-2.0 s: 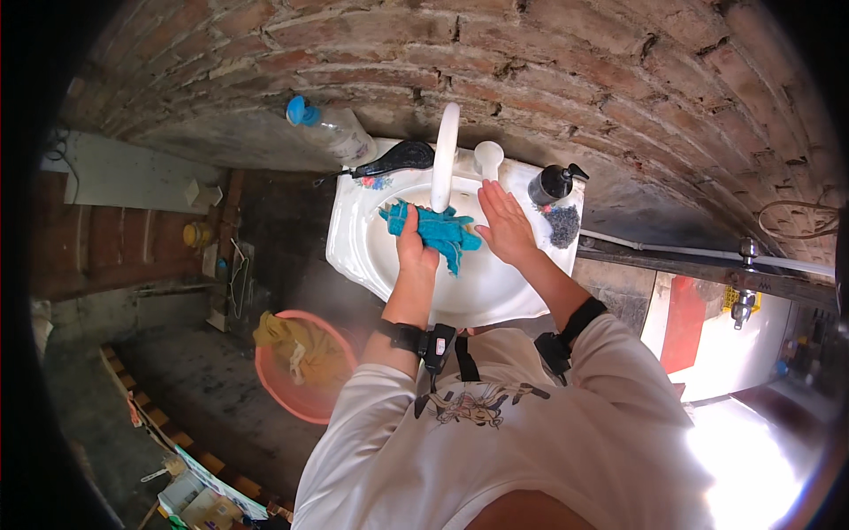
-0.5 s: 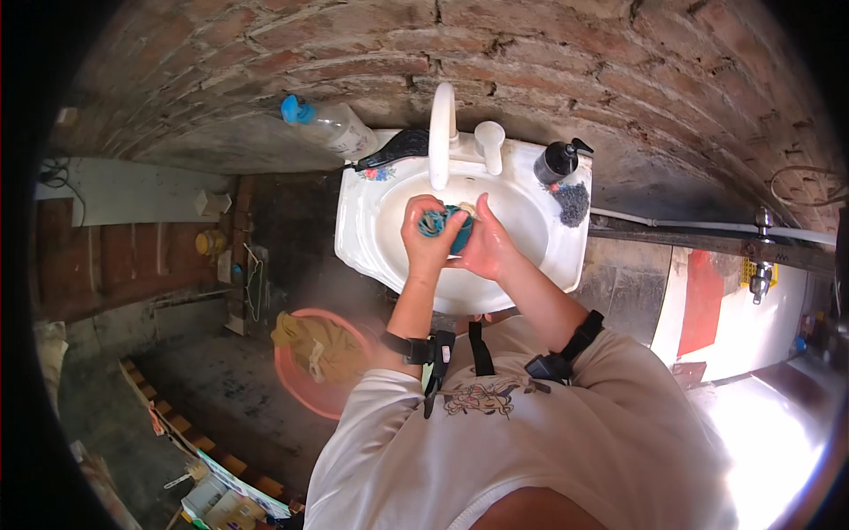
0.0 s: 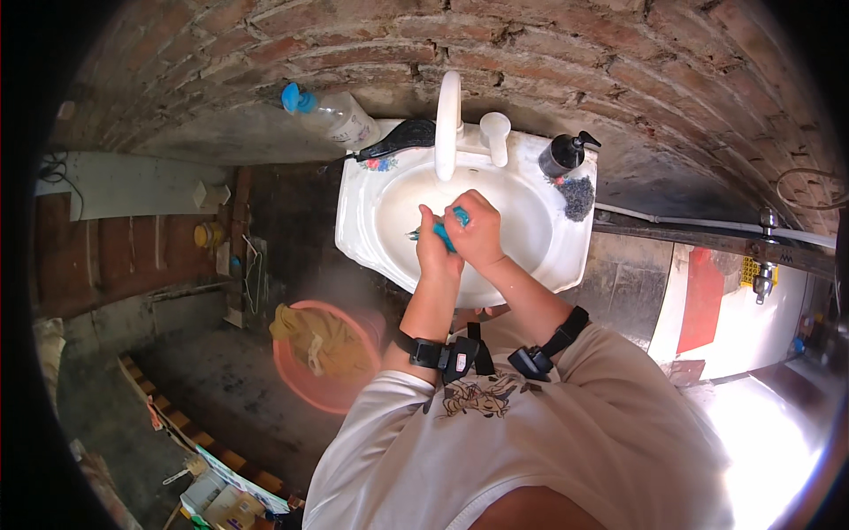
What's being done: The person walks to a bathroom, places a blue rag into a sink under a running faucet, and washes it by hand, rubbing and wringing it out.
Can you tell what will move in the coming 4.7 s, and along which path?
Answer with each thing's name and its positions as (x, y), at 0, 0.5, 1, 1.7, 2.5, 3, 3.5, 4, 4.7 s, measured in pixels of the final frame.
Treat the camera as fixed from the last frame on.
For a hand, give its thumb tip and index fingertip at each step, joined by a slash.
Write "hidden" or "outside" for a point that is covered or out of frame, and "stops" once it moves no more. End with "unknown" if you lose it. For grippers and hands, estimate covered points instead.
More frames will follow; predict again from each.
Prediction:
blue rag: (444, 229) (449, 269) (459, 226) (436, 248) (461, 269) (451, 239) (506, 226) (535, 274) (676, 352)
left hand: (419, 207)/(438, 204) (441, 203)/(465, 212) (468, 223)/(455, 230) (433, 203)/(442, 240) (494, 222)/(471, 250) (427, 201)/(445, 209) (439, 247)/(429, 240) (535, 272)/(531, 267) (719, 323)/(733, 307)
right hand: (449, 210)/(456, 210) (451, 266)/(454, 251) (476, 198)/(456, 208) (457, 317)/(451, 302) (447, 320)/(445, 311) (463, 257)/(454, 219) (511, 232)/(512, 210) (552, 272)/(549, 248) (684, 353)/(687, 342)

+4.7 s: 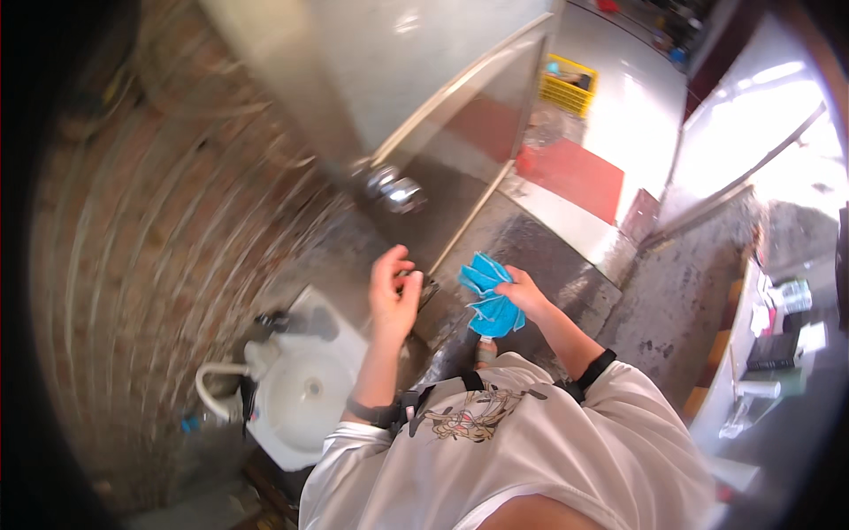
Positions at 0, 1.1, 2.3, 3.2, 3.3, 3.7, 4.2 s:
blue rag: (492, 295) (578, 151) (674, 57) (697, 65) (697, 67) (694, 61) (705, 70)
metal door with frosted glass: (424, 113) outside hidden (722, 79) (723, 81) (753, 123) (772, 146)
left hand: (414, 272)/(402, 249) (388, 162)/(373, 176) (677, 55)/(678, 57) (704, 65)/(705, 72) (705, 67)/(705, 74) (701, 61)/(701, 66) (711, 71)/(712, 75)
right hand: (498, 287)/(493, 276) (581, 145)/(577, 144) (677, 63)/(674, 66) (720, 146)/(718, 151) (735, 161)/(731, 167) (764, 204)/(757, 202) (760, 197)/(758, 202)

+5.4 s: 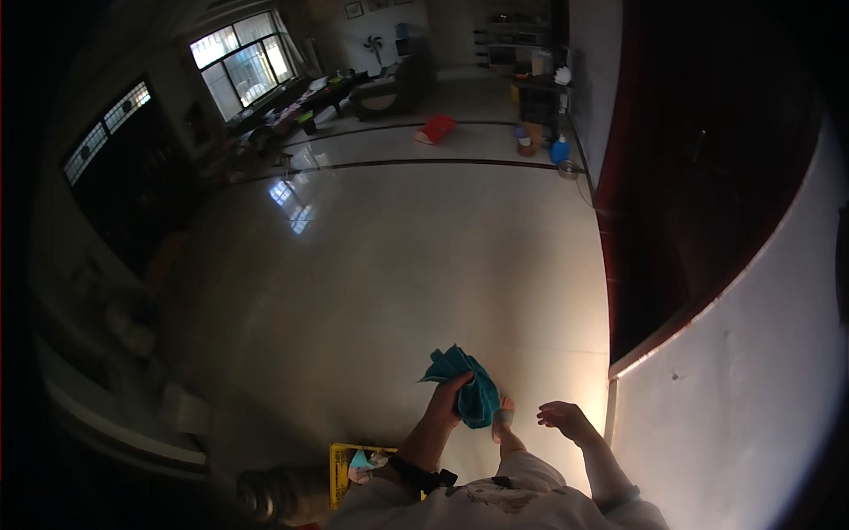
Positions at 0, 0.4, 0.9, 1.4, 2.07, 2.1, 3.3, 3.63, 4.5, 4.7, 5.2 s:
blue rag: (464, 383) (450, 260) (440, 175) (438, 132) (422, 102) (423, 100) (454, 69) (458, 61) (465, 53) (468, 50) (474, 45)
blue rag: hidden hidden hidden hidden (437, 99) (439, 98) (462, 72) (466, 63) (471, 54) (474, 51) (481, 49)
left hand: (467, 370)/(469, 366) (463, 258)/(459, 254) (438, 169)/(446, 174) (444, 132)/(446, 129) (426, 100)/(428, 101) (426, 97)/(428, 98) (457, 67)/(458, 69) (460, 60)/(461, 62) (467, 52)/(468, 53) (470, 49)/(472, 50) (475, 44)/(477, 46)
right hand: (543, 415)/(541, 409) (486, 267)/(479, 265) (452, 178)/(450, 175) (453, 131)/(453, 132) (440, 97)/(441, 98) (441, 96)/(442, 96) (460, 72)/(462, 70) (465, 64)/(466, 63) (472, 54)/(472, 53) (476, 50)/(476, 50) (483, 49)/(484, 49)

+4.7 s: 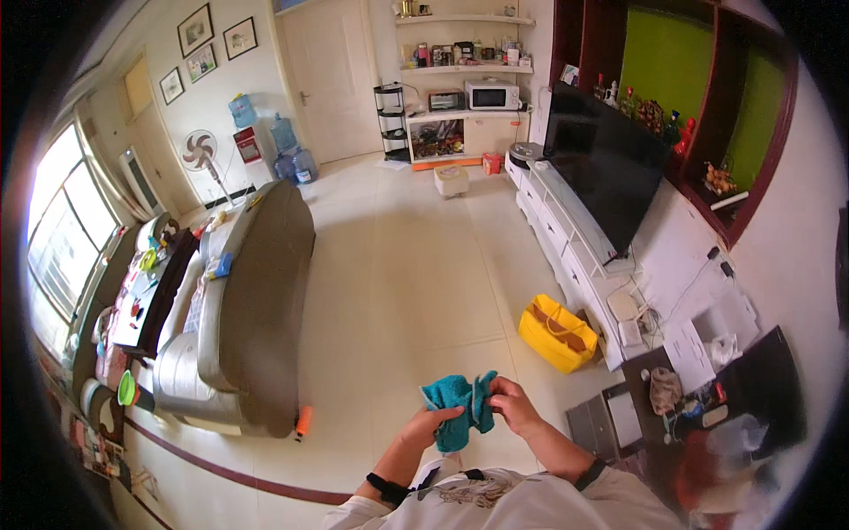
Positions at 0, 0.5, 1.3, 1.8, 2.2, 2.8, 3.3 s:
blue rag: (448, 409) (437, 267) (460, 166) (470, 139) (478, 119) (501, 110) (491, 110)
blue rag: (483, 401) (468, 279) (474, 175) (483, 152) (488, 126) (513, 117) (515, 107)
left hand: (461, 406)/(464, 393) (443, 266)/(449, 262) (464, 163)/(468, 165) (474, 138)/(478, 140) (482, 118)/(483, 120) (498, 110)/(505, 112) (492, 109)/(495, 111)
right hand: (490, 398)/(490, 390) (480, 276)/(479, 271) (472, 170)/(466, 175) (482, 151)/(480, 153) (489, 126)/(485, 128) (511, 117)/(511, 119) (522, 106)/(517, 106)

